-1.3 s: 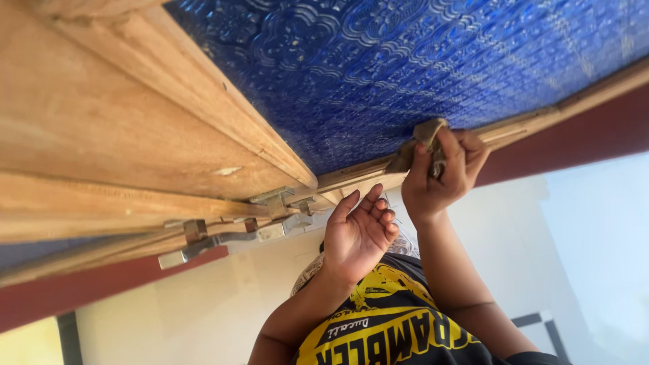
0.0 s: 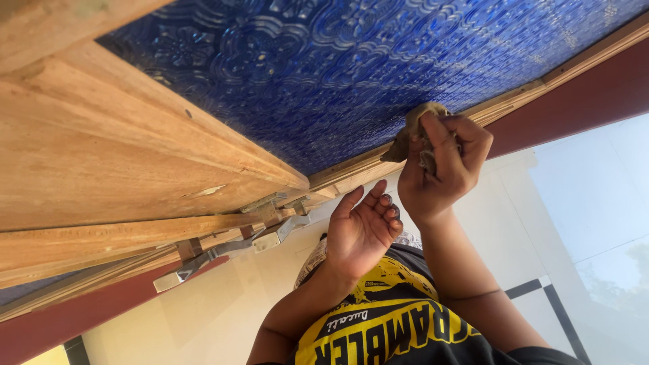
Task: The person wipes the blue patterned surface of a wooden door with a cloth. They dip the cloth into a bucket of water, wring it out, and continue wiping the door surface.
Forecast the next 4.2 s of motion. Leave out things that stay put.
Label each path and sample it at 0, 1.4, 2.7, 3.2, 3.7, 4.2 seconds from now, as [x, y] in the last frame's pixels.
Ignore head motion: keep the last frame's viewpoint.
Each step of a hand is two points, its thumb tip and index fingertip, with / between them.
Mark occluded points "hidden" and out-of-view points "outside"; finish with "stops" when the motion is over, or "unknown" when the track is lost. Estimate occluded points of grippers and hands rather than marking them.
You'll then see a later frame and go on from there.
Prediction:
crumpled brown cloth: [421, 134] [447, 112] [439, 114] [394, 139] [391, 133] [399, 134]
left hand: [361, 190]/[382, 186] [368, 195]/[390, 189] [347, 201]/[364, 195] [342, 203]/[359, 199] [346, 206]/[366, 203] [342, 212]/[358, 208]
right hand: [423, 140]/[425, 120] [443, 127]/[427, 113] [442, 108]/[449, 97] [390, 132]/[406, 121] [382, 119]/[396, 113] [401, 113]/[408, 106]

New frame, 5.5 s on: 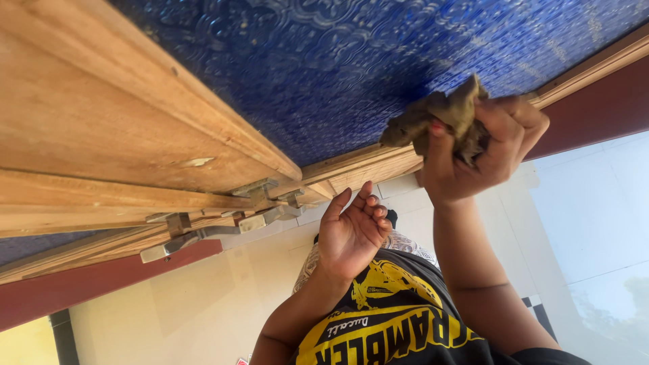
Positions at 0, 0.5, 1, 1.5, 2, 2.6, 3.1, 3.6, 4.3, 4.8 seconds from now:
crumpled brown cloth: [443, 120] [443, 99] [439, 106] [438, 99] [442, 100] [460, 92] [462, 89] [455, 90] [473, 81] [490, 78]
right hand: [442, 116]/[473, 104] [437, 93]/[457, 77] [438, 100]/[453, 84] [432, 97]/[446, 82] [441, 90]/[455, 78] [455, 115]/[463, 83] [454, 100]/[467, 77] [454, 86]/[461, 70] [468, 79]/[481, 61] [486, 70]/[499, 57]

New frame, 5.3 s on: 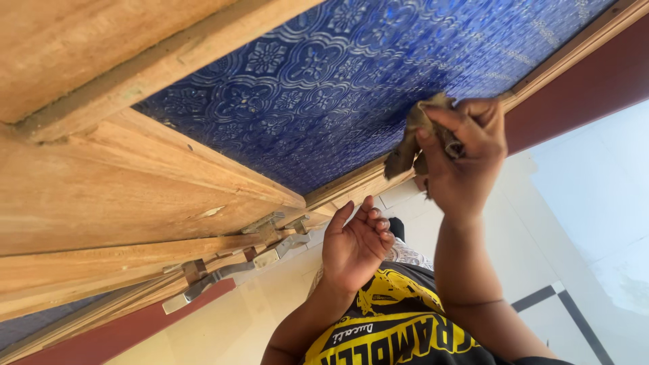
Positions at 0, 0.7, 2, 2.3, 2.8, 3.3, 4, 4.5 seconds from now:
crumpled brown cloth: [423, 132] [421, 116] [517, 106] [464, 82] [376, 147] [446, 113] [462, 114] [467, 123]
left hand: [352, 205]/[367, 203] [357, 195]/[374, 190] [373, 195]/[390, 189] [369, 195]/[385, 191] [371, 196]/[381, 205] [385, 187]/[402, 188] [399, 173]/[416, 176] [452, 142]/[435, 137]
right hand: [419, 128]/[428, 119] [418, 105]/[430, 94] [538, 78]/[546, 69] [458, 97]/[493, 58] [367, 156]/[367, 141] [442, 131]/[447, 96] [443, 114]/[446, 98] [467, 125]/[469, 106]

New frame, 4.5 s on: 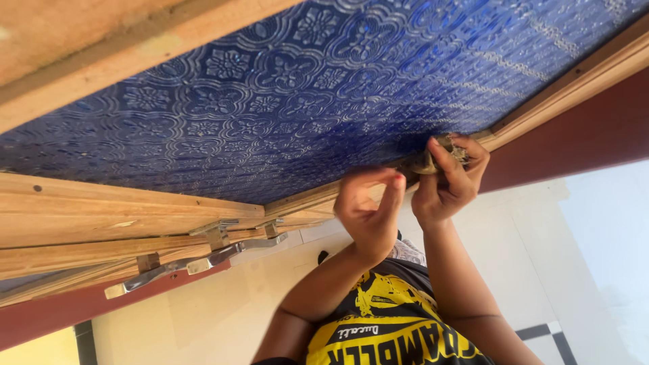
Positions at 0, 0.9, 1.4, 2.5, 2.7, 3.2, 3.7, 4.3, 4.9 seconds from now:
crumpled brown cloth: [430, 159] [436, 151] [439, 155] [451, 115] [455, 124] [441, 120] [465, 127] [494, 112] [494, 104]
left hand: [400, 179]/[385, 171] [404, 136]/[359, 160] [407, 135]/[362, 157] [348, 192]/[361, 186] [360, 189]/[373, 185] [368, 183]/[381, 180] [366, 182]/[379, 183] [383, 185]/[394, 185] [375, 186]/[388, 187]
right hand: [431, 160]/[431, 143] [423, 159]/[421, 140] [430, 159]/[452, 155] [455, 120]/[476, 94] [464, 127]/[479, 96] [439, 123]/[454, 101] [465, 114]/[487, 101] [496, 120]/[506, 98] [494, 98]/[513, 82]

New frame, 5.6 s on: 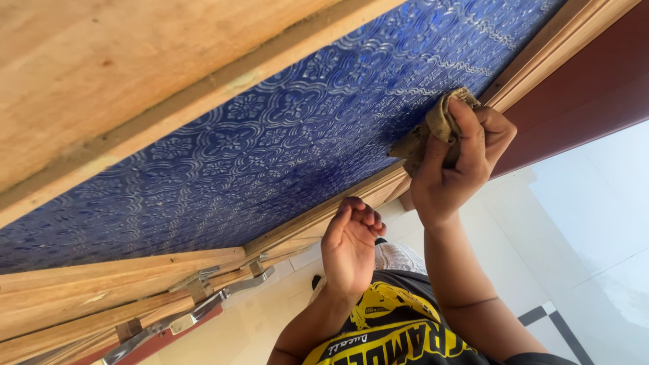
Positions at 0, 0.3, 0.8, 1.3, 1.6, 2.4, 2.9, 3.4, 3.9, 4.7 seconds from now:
crumpled brown cloth: [438, 126] [434, 125] [444, 108] [438, 114] [475, 95] [506, 86] [476, 106] [477, 107] [472, 104] [486, 118]
left hand: [345, 208]/[359, 211] [346, 206]/[373, 200] [375, 211]/[405, 213] [360, 208]/[386, 208] [356, 208]/[379, 210] [377, 204]/[398, 209] [381, 206]/[402, 211] [371, 205]/[390, 209] [370, 209]/[388, 214] [371, 212]/[390, 217]
right hand: [440, 126]/[451, 104] [442, 133]/[440, 112] [450, 122]/[442, 101] [447, 124]/[446, 102] [481, 98]/[492, 71] [496, 96]/[488, 74] [471, 110]/[459, 95] [477, 126]/[487, 82] [473, 114]/[477, 80] [468, 122]/[466, 104]

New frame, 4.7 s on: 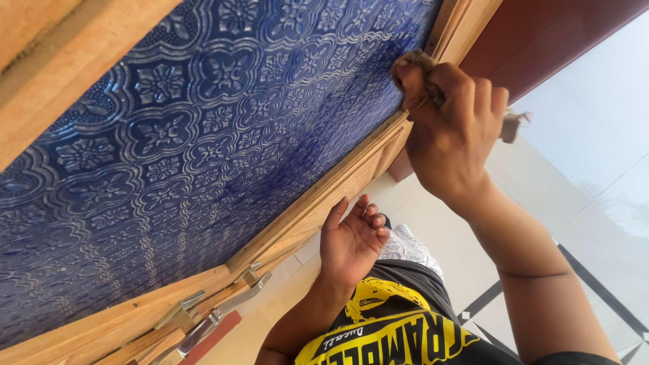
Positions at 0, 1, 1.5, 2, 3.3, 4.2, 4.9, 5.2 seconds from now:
crumpled brown cloth: [426, 81] [431, 60] [393, 96] [386, 100] [408, 121] [414, 76] [399, 98] [416, 79]
left hand: [345, 200]/[364, 201] [334, 205]/[352, 207] [332, 208]/[349, 209] [336, 205]/[353, 208] [332, 205]/[349, 205] [336, 206]/[354, 207] [349, 209]/[366, 212] [343, 211]/[360, 213]
right hand: [410, 89]/[402, 71] [424, 57]/[414, 46] [400, 104]/[400, 68] [394, 111]/[392, 76] [410, 113]/[420, 98] [416, 83]/[395, 77] [394, 98]/[390, 92] [421, 76]/[418, 63]

